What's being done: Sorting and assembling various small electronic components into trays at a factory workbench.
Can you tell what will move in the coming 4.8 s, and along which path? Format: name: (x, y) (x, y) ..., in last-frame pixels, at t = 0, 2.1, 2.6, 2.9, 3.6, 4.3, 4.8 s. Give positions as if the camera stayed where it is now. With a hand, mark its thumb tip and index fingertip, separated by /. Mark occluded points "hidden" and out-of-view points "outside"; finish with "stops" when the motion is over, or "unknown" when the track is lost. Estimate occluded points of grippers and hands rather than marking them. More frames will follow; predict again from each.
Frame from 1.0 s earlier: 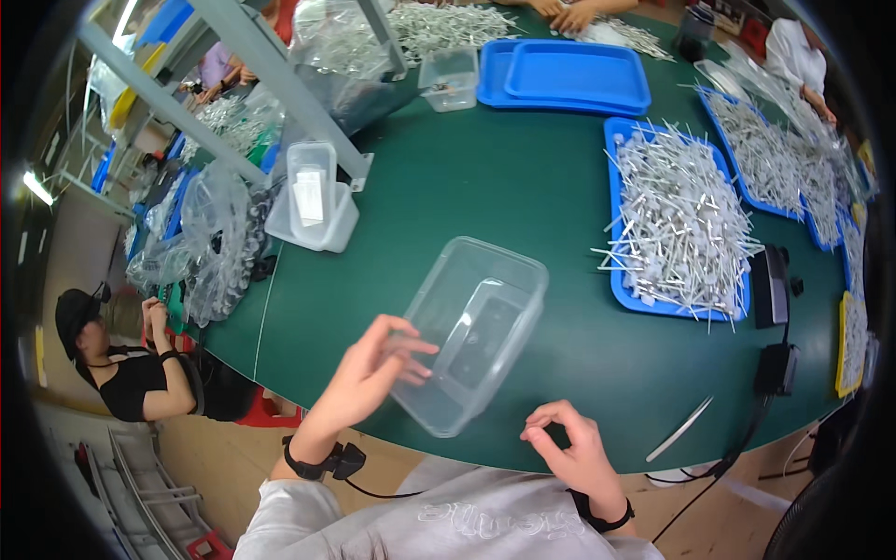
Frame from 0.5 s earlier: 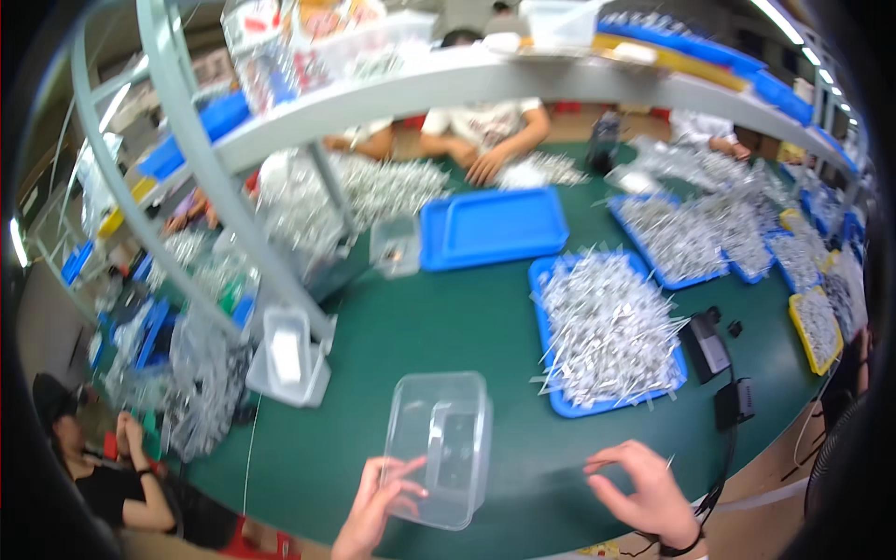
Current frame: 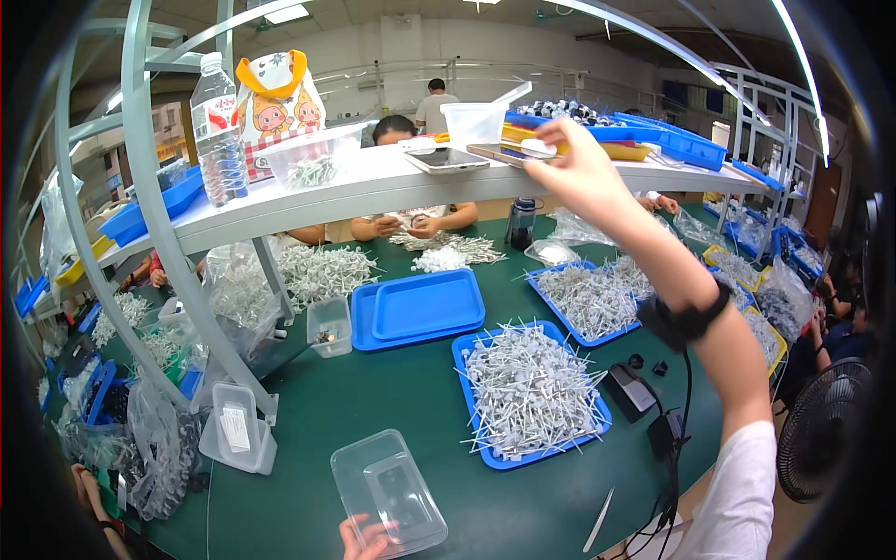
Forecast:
empty clear plastic container: (388, 493) (395, 519) (421, 514) (422, 518) hidden hidden hidden
stack of clear containers with white labels: (476, 123) (426, 494) (430, 490) (429, 493) (241, 525) (221, 511) (218, 510)
left hand: (386, 541)/(369, 517) (400, 550)/(379, 521) (401, 541)/(391, 526) (399, 539)/(399, 527) outside (224, 552)/(232, 546) (231, 550)/(237, 551)
right hand: (529, 166)/(541, 138) (485, 528)/(473, 516) (467, 537)/(457, 526) (474, 540)/(461, 527) outside outside outside

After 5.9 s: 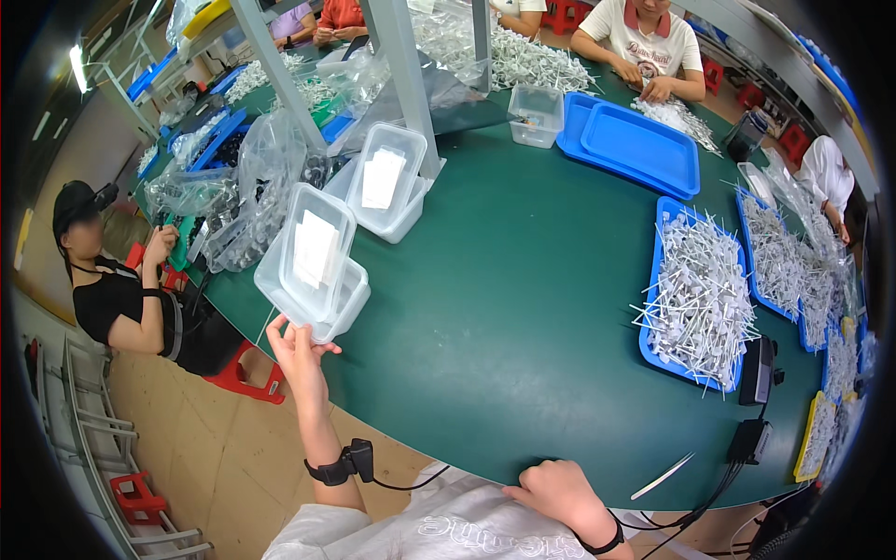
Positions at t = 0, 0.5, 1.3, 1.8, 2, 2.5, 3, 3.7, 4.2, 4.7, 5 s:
stack of clear containers with white labels: (312, 266) (310, 276) (375, 291) (629, 364) (744, 350) hidden (777, 12) stops
left hand: (304, 322)/(292, 311) (300, 328)/(289, 320) (354, 354)/(336, 334) (548, 418)/(548, 374) (528, 415)/(540, 387) (466, 389)/(469, 381) (467, 387)/(468, 380) (462, 393)/(467, 385) (575, 444)/(579, 409) stops
right hand: (507, 491)/(536, 492) (506, 491)/(536, 492) (506, 468)/(524, 434) (603, 454)/(619, 441) (703, 446)/(723, 438) unknown

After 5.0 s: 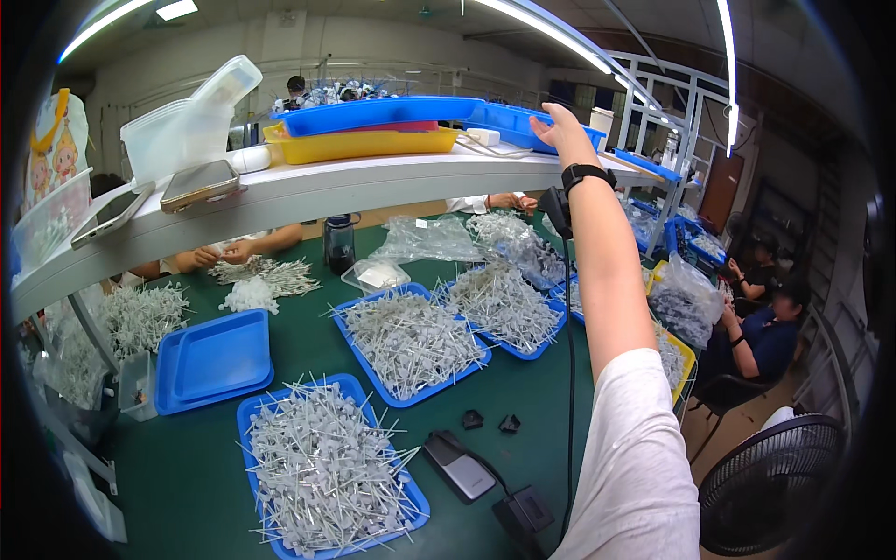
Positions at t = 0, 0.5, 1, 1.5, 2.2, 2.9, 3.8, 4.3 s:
blue bin of black wired components: (529, 129) (534, 111) (532, 123) (543, 123) (649, 117) hidden outside outside
right hand: (540, 100)/(544, 110) (559, 80)/(558, 87) (569, 103)/(577, 138) (573, 99)/(567, 105) (638, 102)/(633, 112) unknown

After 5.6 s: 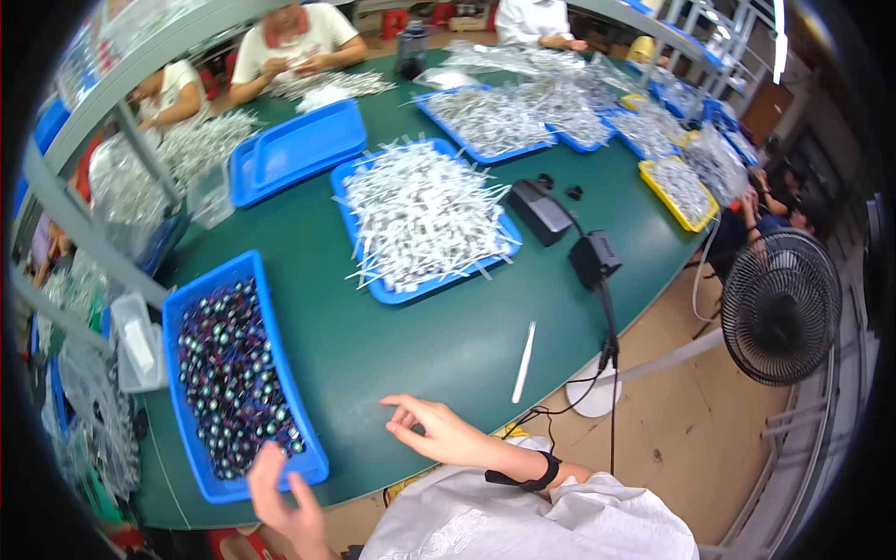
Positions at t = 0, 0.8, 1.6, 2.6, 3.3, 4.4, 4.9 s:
left hand: (288, 475)/(275, 455) (415, 435)/(415, 414) (411, 436)/(413, 419) (412, 434)/(415, 418) (408, 427)/(412, 420) stops
right hand: (392, 430)/(381, 403) (474, 284)/(463, 286) (462, 297)/(452, 288) (503, 286)/(510, 277) (511, 236)/(523, 242) (479, 294)/(493, 294) (491, 295)/(492, 293)

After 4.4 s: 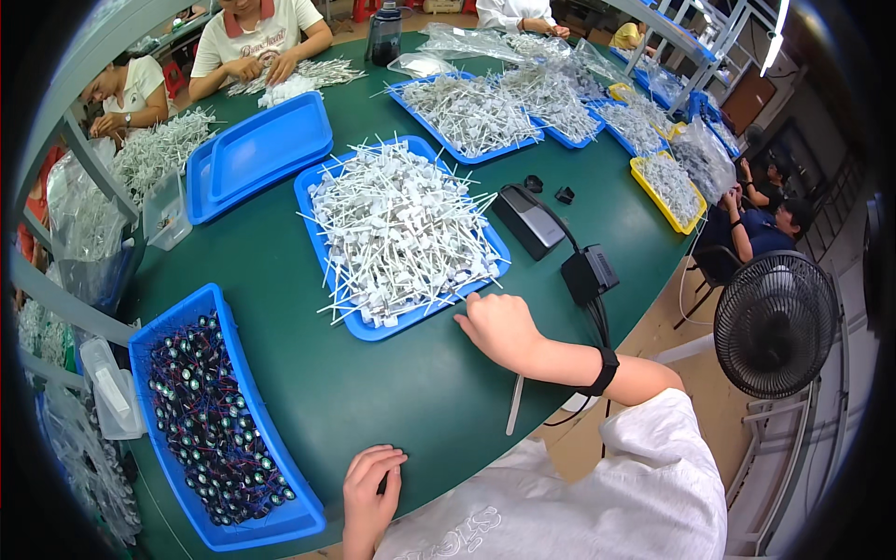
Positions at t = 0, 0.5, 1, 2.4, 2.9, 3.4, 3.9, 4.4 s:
white plastic stem with gray head: (456, 297) (451, 305) (433, 184) hidden hidden hidden hidden hidden
left hand: (396, 467)/(400, 460) (396, 468)/(402, 461) (394, 468)/(398, 457) (422, 423)/(399, 402) (442, 406)/(412, 375) (437, 422)/(397, 388) (442, 422)/(398, 393) (451, 414)/(406, 389)
right hand: (465, 319)/(480, 318) (477, 317)/(478, 316) (431, 192)/(443, 193) (565, 145)/(564, 150) (600, 132)/(601, 137) (574, 105)/(571, 99) (574, 107)/(569, 99) (577, 96)/(574, 103)

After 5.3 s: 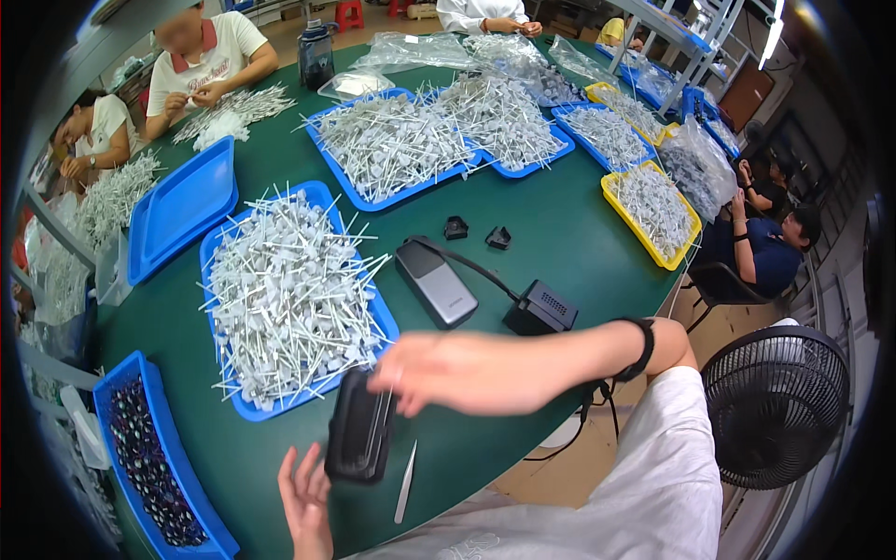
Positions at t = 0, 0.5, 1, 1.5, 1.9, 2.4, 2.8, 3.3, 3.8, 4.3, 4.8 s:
black oblong plastic case: (361, 426) (346, 462) (360, 468) (362, 471) (369, 463) (348, 460) (105, 406) (110, 347) (107, 354) stops
small black plastic clip: (455, 227) (455, 227) (455, 227) (455, 227) (454, 226) (472, 222) (460, 188) (125, 369) (98, 325) hidden hidden
small black plastic clip: (498, 238) (498, 238) (498, 238) (498, 238) (470, 227) (486, 233) (479, 199) (138, 374) hidden hidden hidden
left hand: (309, 481)/(307, 464) (330, 488)/(325, 467) (337, 489)/(334, 472) (337, 486)/(334, 473) (339, 479)/(343, 468) (322, 486)/(322, 464) (92, 419)/(100, 407) (101, 351)/(109, 347) unknown
right hand: (389, 368)/(401, 397) (500, 209)/(493, 196) (489, 186)/(501, 176) (508, 182)/(520, 169) (458, 245)/(449, 197) (482, 221)/(474, 207) (478, 173)/(460, 166) (145, 341)/(145, 341) (100, 331)/(103, 325) (108, 334)/(97, 329) (220, 555)/(216, 539)

